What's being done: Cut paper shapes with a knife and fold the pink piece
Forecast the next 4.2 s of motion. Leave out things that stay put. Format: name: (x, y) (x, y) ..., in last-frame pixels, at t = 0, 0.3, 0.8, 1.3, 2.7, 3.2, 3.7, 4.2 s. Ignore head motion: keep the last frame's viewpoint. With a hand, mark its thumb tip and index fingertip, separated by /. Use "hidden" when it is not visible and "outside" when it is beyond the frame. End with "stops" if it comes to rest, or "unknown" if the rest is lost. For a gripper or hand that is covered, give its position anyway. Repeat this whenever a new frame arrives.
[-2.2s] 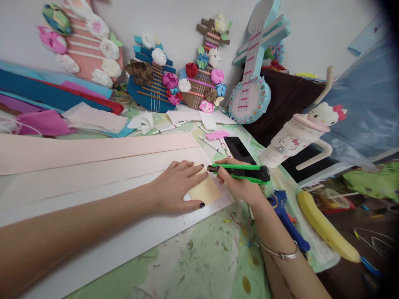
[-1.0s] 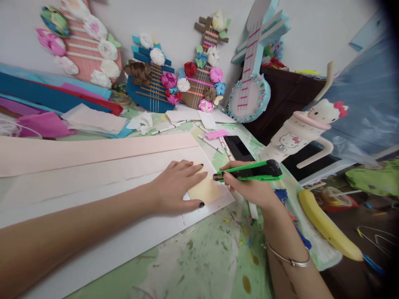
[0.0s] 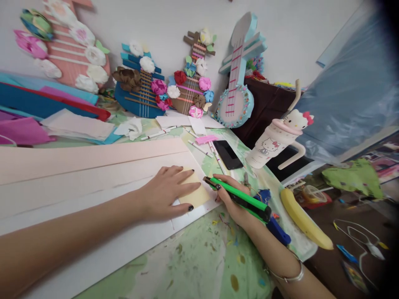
green utility knife: (238, 197) (237, 199) (235, 199) (235, 200) (239, 204) (240, 206) (241, 208) (244, 209)
right hand: (219, 187)/(214, 178) (216, 187)/(209, 178) (215, 188)/(209, 178) (214, 188)/(208, 181) (218, 192)/(211, 184) (219, 193)/(212, 185) (220, 194)/(213, 186) (221, 195)/(213, 187)

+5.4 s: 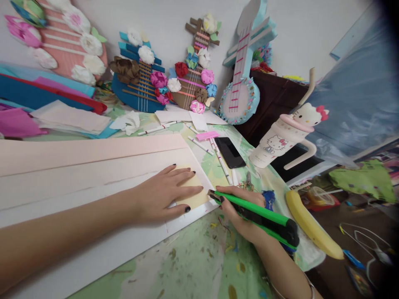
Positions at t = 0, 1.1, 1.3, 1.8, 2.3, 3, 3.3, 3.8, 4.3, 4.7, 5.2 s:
green utility knife: (253, 215) (258, 221) (259, 222) (262, 223) (270, 219) (284, 168) (226, 136) (200, 148) (212, 149) stops
right hand: (225, 198)/(215, 193) (227, 201)/(219, 197) (227, 201)/(218, 198) (230, 202)/(220, 198) (236, 192)/(231, 181) (246, 150)/(244, 135) (203, 133)/(205, 131) (185, 147)/(188, 150) (203, 142)/(207, 147) (203, 142)/(206, 146) (201, 142)/(203, 146)

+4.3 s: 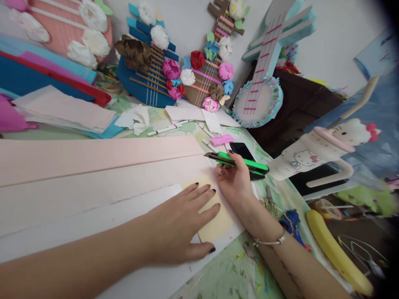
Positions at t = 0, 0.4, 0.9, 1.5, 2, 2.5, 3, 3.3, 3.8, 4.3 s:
green utility knife: (238, 163) (237, 163) (236, 162) (225, 165) (220, 166) (220, 166) (222, 165) stops
right hand: (228, 153)/(232, 159) (227, 153)/(230, 157) (225, 153)/(228, 158) (205, 165)/(213, 171) (201, 167)/(208, 172) (199, 168)/(208, 173) (202, 169)/(209, 173) (203, 167)/(212, 173) (206, 167)/(216, 174) (203, 169)/(211, 173)

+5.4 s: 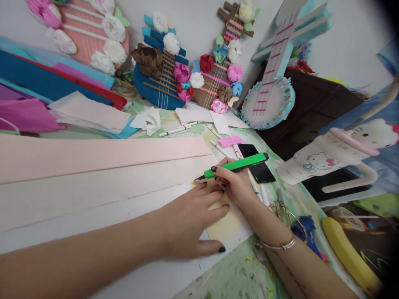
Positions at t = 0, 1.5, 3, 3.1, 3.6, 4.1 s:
green utility knife: (233, 166) (240, 163) (252, 159) (252, 159) (253, 159) (270, 157)
right hand: (212, 168)/(221, 173) (219, 166)/(226, 171) (229, 161)/(239, 166) (230, 160)/(240, 165) (231, 161)/(240, 165) (248, 151)/(257, 160)

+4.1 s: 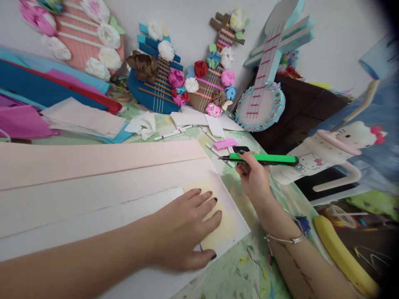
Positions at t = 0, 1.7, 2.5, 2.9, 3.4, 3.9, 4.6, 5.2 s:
green utility knife: (261, 159) (291, 164) (265, 168) (267, 166) (239, 179) (224, 175) (224, 180) (224, 180)
yellow paper square: (215, 223) (139, 228) stops
small pink paper piece: hidden (231, 214) (235, 215) (236, 216) (231, 212) (228, 207) stops
left hand: (214, 254)/(221, 217) (223, 221)/(226, 215) (226, 230)/(236, 223) (228, 221)/(231, 215) (228, 223)/(233, 215) (226, 220)/(232, 213) (220, 218)/(233, 215) (222, 216)/(232, 211)
right hand: (240, 153)/(249, 161) (272, 146)/(267, 143) (251, 152)/(241, 150) (252, 152)/(247, 151) (234, 189)/(238, 186) (223, 181)/(225, 178) (232, 180)/(225, 175) (233, 179)/(225, 173)

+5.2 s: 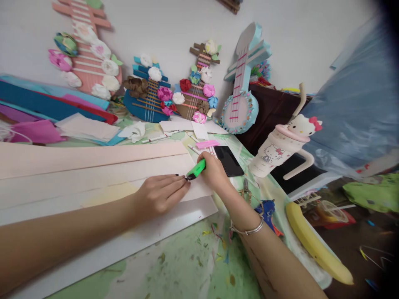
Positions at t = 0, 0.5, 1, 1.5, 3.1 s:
long pale pink paper sheet: (94, 164) (94, 164) (94, 164) (94, 164) (47, 159)
left hand: (183, 191)/(192, 188) (185, 193)/(192, 190) (184, 193)/(191, 190) (185, 192)/(190, 191) (147, 146)/(131, 142)
right hand: (204, 169)/(197, 164) (201, 172)/(195, 167) (201, 172)/(196, 165) (196, 166)/(196, 161) (201, 172)/(200, 168)

